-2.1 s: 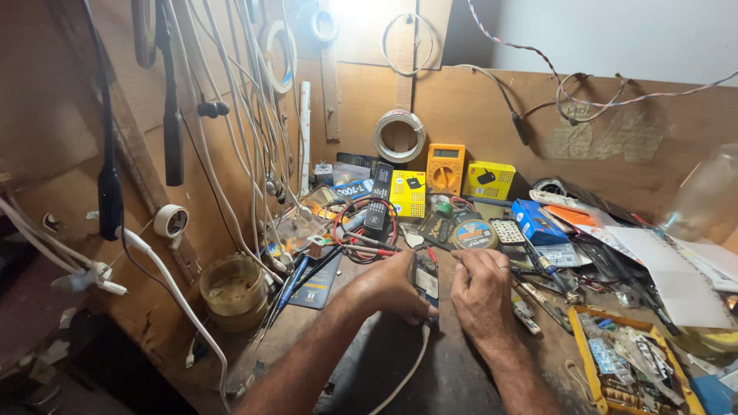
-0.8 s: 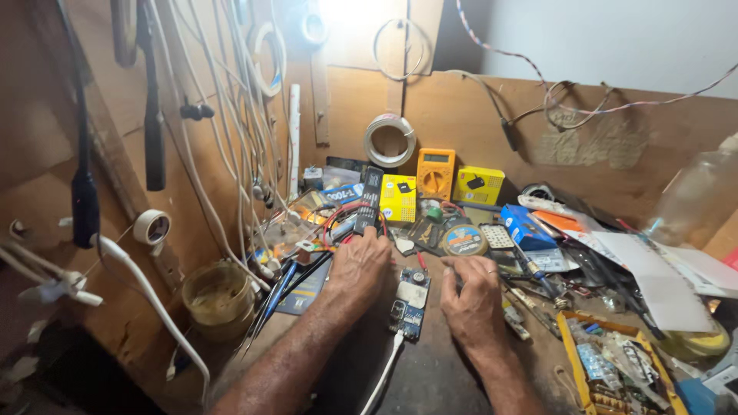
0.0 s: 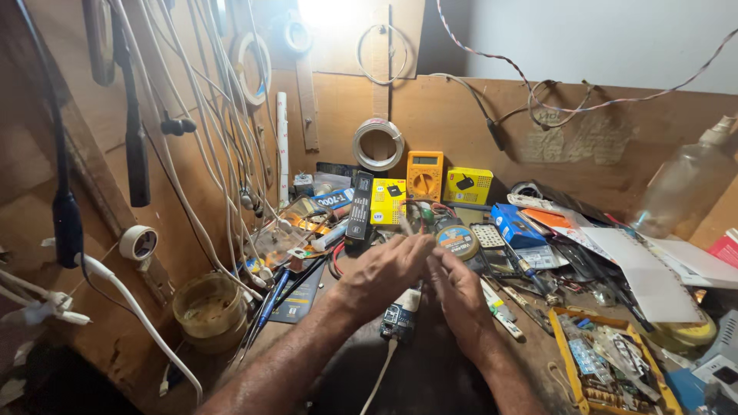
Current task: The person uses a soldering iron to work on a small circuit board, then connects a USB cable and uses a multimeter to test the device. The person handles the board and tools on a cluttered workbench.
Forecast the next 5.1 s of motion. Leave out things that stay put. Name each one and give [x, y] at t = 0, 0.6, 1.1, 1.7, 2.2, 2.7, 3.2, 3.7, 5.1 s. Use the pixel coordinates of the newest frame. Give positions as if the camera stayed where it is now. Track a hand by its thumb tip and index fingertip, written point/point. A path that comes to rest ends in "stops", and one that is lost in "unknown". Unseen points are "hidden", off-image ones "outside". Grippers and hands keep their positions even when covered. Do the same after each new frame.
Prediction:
red multimeter probe: [407, 228] [449, 226] [458, 216] [452, 220] [453, 224] [453, 219] [438, 229] [356, 251] [342, 280]
black multimeter probe: hidden [459, 230] [462, 221] [458, 225] [457, 226] [457, 223] [449, 235] [439, 236] [423, 283]
left hand: [420, 264]/[428, 241] [417, 194]/[422, 190] [424, 193]/[425, 192] [425, 180]/[421, 185] [422, 180]/[419, 185] [419, 182]/[416, 184] [444, 244]/[442, 240] [356, 239]/[358, 239] [361, 286]/[355, 279]
right hand: [427, 257]/[417, 247] [462, 250]/[462, 245] [464, 250]/[467, 245] [462, 252]/[467, 248] [460, 253]/[464, 250] [461, 252]/[465, 247] [457, 260]/[450, 256] [452, 265]/[439, 260] [405, 304]/[401, 299]

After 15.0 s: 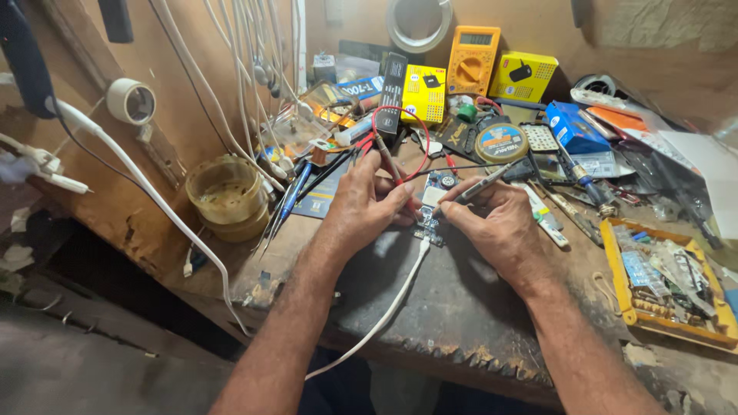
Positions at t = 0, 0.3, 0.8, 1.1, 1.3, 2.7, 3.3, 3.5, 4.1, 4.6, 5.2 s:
small circuit board: [434, 207] [434, 207] [434, 207] [434, 207] [434, 207] [447, 197] [421, 183] [403, 162] [403, 150] [403, 132] [406, 89]
white USB cable: [385, 317] [385, 317] [385, 317] [385, 317] [385, 317] [385, 317] [385, 317] [385, 317] [368, 299] [376, 301] [343, 292]
red multimeter probe: [391, 167] [391, 168] [389, 166] [388, 165] [381, 154] [314, 132] stops
left hand: [410, 187]/[399, 175] [409, 186]/[399, 175] [406, 186]/[399, 172] [404, 186]/[396, 173] [403, 172]/[397, 159] [456, 222]/[422, 188] [422, 189]/[414, 184] [407, 166]/[407, 163] [406, 153]/[403, 149] [410, 136]/[401, 131] [411, 92]/[402, 81]
right hand: [446, 209]/[445, 204] [445, 208]/[444, 204] [445, 208]/[444, 203] [446, 206]/[444, 200] [452, 189]/[448, 182] [490, 158]/[490, 158] [487, 165]/[483, 171] [434, 199]/[428, 219] [404, 209]/[405, 233] [416, 215]/[415, 234] [404, 168]/[396, 189]

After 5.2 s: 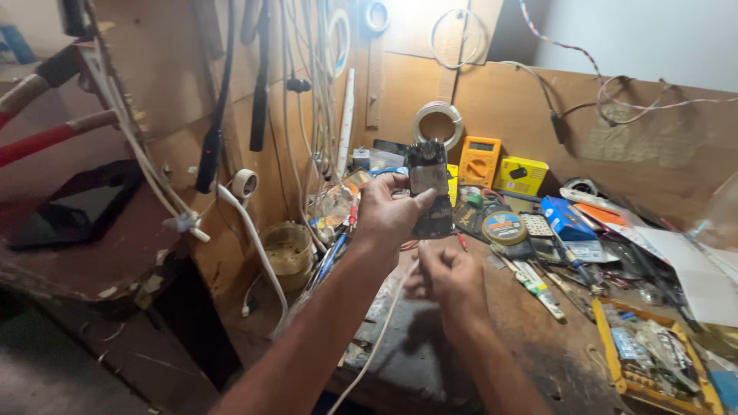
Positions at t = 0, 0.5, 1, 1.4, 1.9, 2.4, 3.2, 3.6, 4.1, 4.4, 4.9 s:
small circuit board: [429, 189] [375, 184] [382, 218] [451, 242] [465, 240] [464, 236] [455, 214] [468, 239] [451, 225] [441, 228] [442, 235]
white USB cable: [378, 341] [370, 300] [376, 224] stops
left hand: [432, 190]/[425, 182] [382, 191]/[371, 180] [391, 224]/[381, 215] [453, 248]/[444, 238] [454, 219]/[453, 221] [446, 220]/[456, 217] [436, 214]/[435, 196] [462, 237]/[462, 226] [453, 236]/[451, 229] [446, 232]/[448, 226] [447, 241]/[448, 230]
right hand: [424, 245]/[417, 262] [408, 177]/[409, 186] [387, 210]/[382, 202] [476, 217]/[464, 216] [468, 225]/[462, 221] [467, 227]/[464, 217] [507, 221]/[501, 233] [480, 237]/[486, 221] [506, 248]/[515, 251] [492, 257]/[504, 255] [487, 262]/[503, 261]

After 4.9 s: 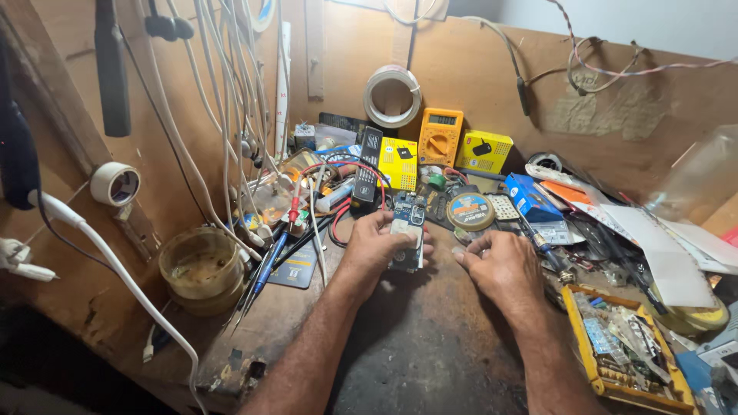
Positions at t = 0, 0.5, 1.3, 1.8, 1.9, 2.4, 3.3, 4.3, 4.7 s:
small circuit board: [406, 232] [406, 239] [412, 241] [416, 251] [418, 252] [418, 252] [400, 226] [411, 218] [408, 224]
small thin metal tool: [460, 252] [471, 253] [479, 232] [444, 222] [440, 224] [434, 225] hidden hidden hidden
left hand: [412, 236]/[413, 222] [414, 240]/[419, 231] [412, 244]/[418, 226] [418, 245]/[429, 231] [419, 247]/[429, 231] [421, 247]/[429, 228] [399, 224]/[394, 210] [403, 215]/[413, 204] [407, 226]/[407, 209]
right hand: [457, 255]/[474, 253] [468, 251]/[478, 244] [488, 224]/[490, 220] [453, 225]/[453, 220] [448, 225]/[448, 221] [442, 228]/[444, 223] [402, 263]/[417, 220] [425, 250]/[435, 224] [420, 256]/[439, 215]

